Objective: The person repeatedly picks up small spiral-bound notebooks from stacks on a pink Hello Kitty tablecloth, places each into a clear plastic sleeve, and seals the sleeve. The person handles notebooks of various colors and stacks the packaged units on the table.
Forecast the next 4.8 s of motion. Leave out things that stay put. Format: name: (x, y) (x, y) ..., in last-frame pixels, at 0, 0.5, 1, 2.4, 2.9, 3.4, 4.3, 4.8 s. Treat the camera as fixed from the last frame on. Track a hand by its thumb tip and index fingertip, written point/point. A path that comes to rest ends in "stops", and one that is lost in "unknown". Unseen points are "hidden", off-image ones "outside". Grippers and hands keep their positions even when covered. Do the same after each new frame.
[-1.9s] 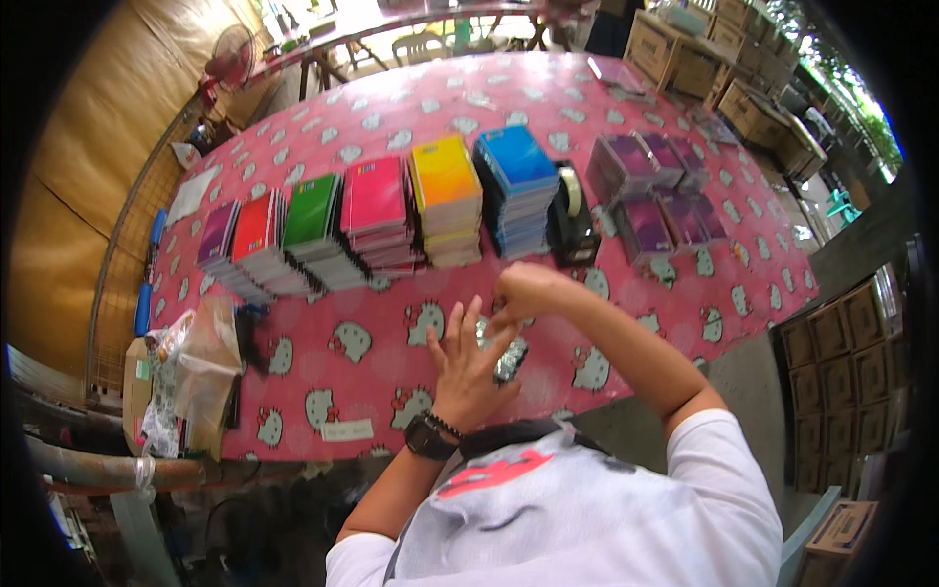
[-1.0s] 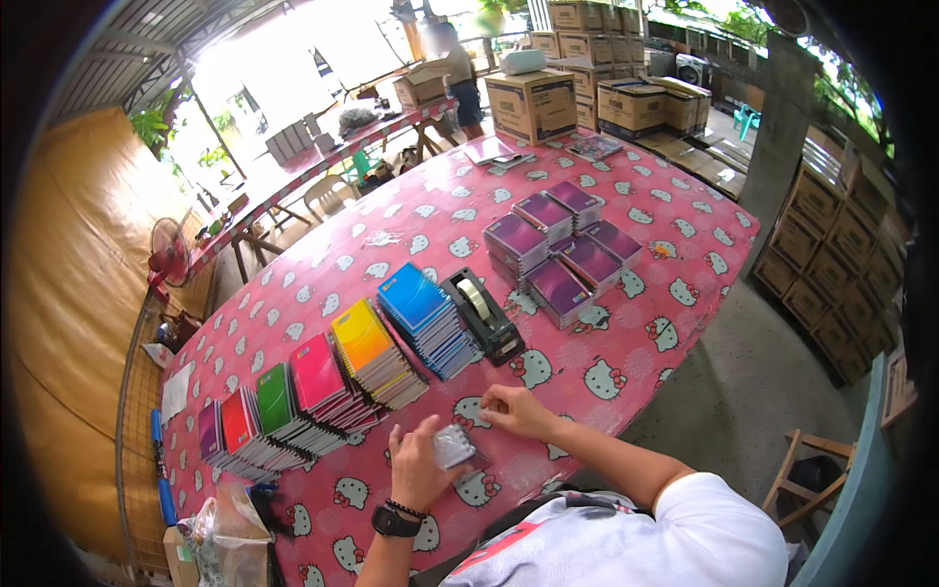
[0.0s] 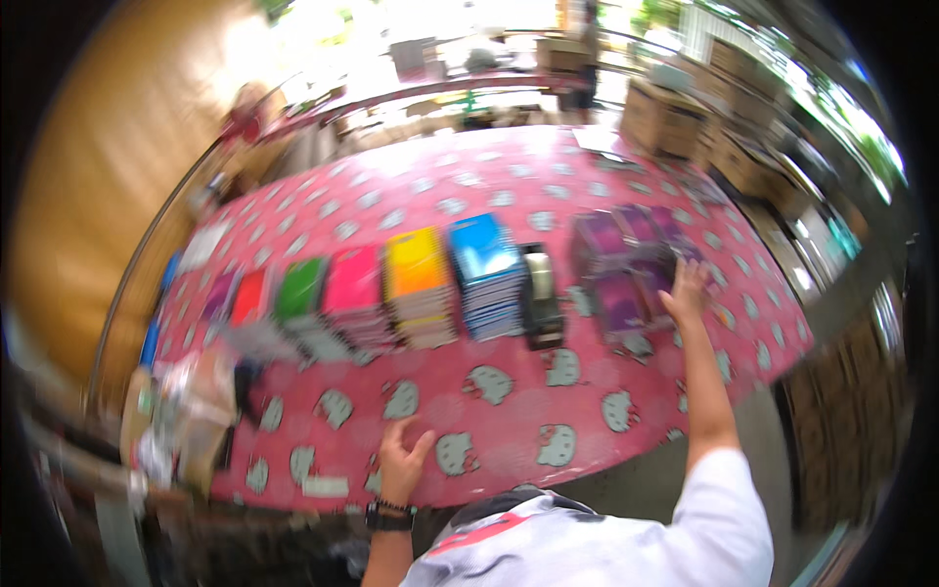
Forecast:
clear plastic wrapping sheet: (191, 411) (191, 411) (191, 408) (256, 324) (269, 430) (373, 428) (387, 431) (346, 432)
left hand: (431, 435)/(418, 420) (340, 471)/(341, 464) (220, 471)/(225, 474) (191, 432)/(172, 437) (299, 420)/(293, 396) (337, 432)/(331, 426) (439, 452)/(437, 422) (396, 443)/(396, 424)
right hand: (661, 289)/(680, 255) (316, 433)/(304, 430) (234, 423)/(234, 419) (358, 292)/(358, 280) (337, 452)/(339, 433) (510, 433)/(499, 426) (447, 412)/(448, 390) (236, 303)/(236, 296)

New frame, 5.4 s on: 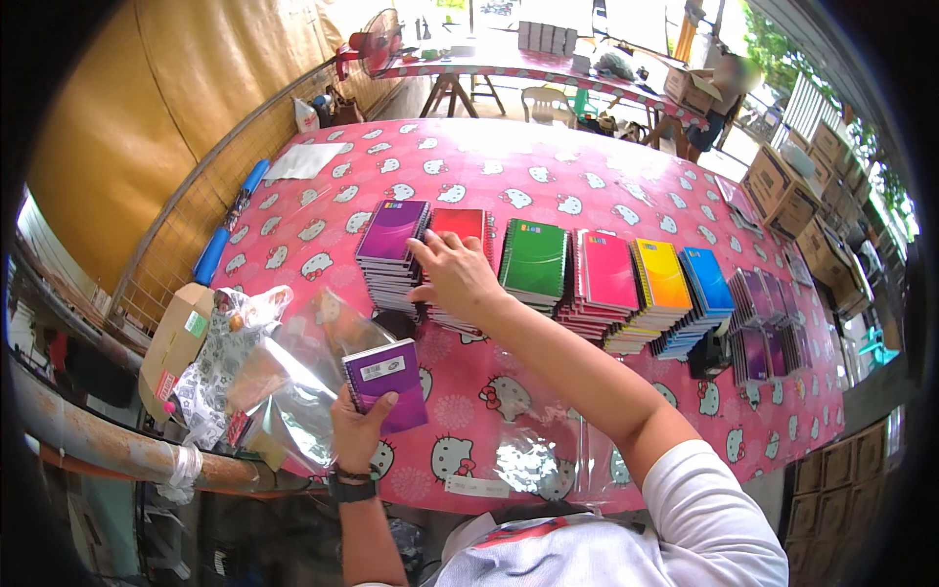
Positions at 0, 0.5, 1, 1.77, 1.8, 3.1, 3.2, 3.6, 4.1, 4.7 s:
purple spiral notebook: (387, 387) (448, 378) (529, 397) (535, 413) (537, 416) hidden hidden hidden hidden hidden
red spiral notebook: (458, 232) (454, 244) (537, 424) (559, 438) (559, 439) (560, 458) stops
green spiral notebook: (534, 258) (534, 258) (524, 255) (516, 243) (525, 257) (547, 419) (548, 421) (566, 404) (550, 388) hidden
pink spiral notebook: (605, 269) (605, 269) (605, 269) hidden hidden (601, 262) (596, 330) (545, 427) (550, 427) (554, 453)
yellow spiral notebook: (662, 274) (662, 274) (662, 274) (662, 274) (662, 274) (662, 274) (662, 274) (655, 273) (664, 281) (549, 426)
left hand: (389, 396)/(372, 375) (433, 379)/(431, 364) (538, 409)/(527, 394) (540, 413)/(535, 403) (537, 411)/(533, 403) (534, 406)/(537, 403) (518, 395)/(535, 401) (541, 422)/(533, 401) (520, 398)/(535, 395) (538, 421)/(531, 399)
right hand: (415, 299)/(414, 272) (425, 299)/(409, 267) (511, 311)/(509, 274) (556, 254)/(552, 233) (572, 266)/(574, 244) (636, 283)/(650, 268) (636, 352)/(648, 340) (630, 332)/(636, 309) (683, 311)/(693, 316) (680, 292)/(698, 279)

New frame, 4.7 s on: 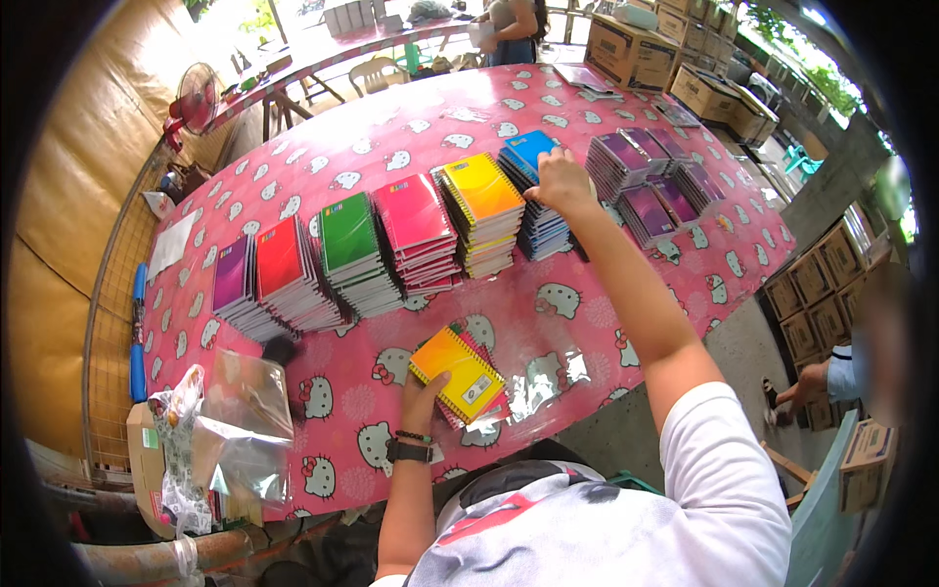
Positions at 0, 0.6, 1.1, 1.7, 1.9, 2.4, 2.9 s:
purple spiral notebook: hidden hidden (459, 343) (475, 361) (472, 357) hidden hidden
red spiral notebook: (487, 404) (484, 411) (464, 351) (478, 368) (476, 363) hidden hidden
green spiral notebook: hidden hidden (468, 359) (483, 374) (480, 370) hidden hidden
pink spiral notebook: (477, 396) (475, 383) (474, 369) (486, 382) (483, 378) hidden hidden
yellow spiral notebook: (456, 374) (442, 381) (477, 380) (488, 392) (487, 388) hidden hidden
blue spiral notebook: (534, 158) (466, 367) (483, 390) (492, 399) (490, 393) (479, 348) (473, 349)
left hand: (443, 374)/(431, 356) (442, 370)/(435, 356) (480, 403)/(442, 350) (492, 405)/(450, 359) (490, 399)/(455, 363) (471, 338)/(461, 344) (450, 344)/(439, 345)
right hand: (527, 188)/(542, 166) (493, 377)/(497, 350) (492, 402)/(486, 326) (497, 406)/(483, 346) (496, 404)/(485, 345) (540, 316)/(540, 301) (546, 334)/(551, 309)

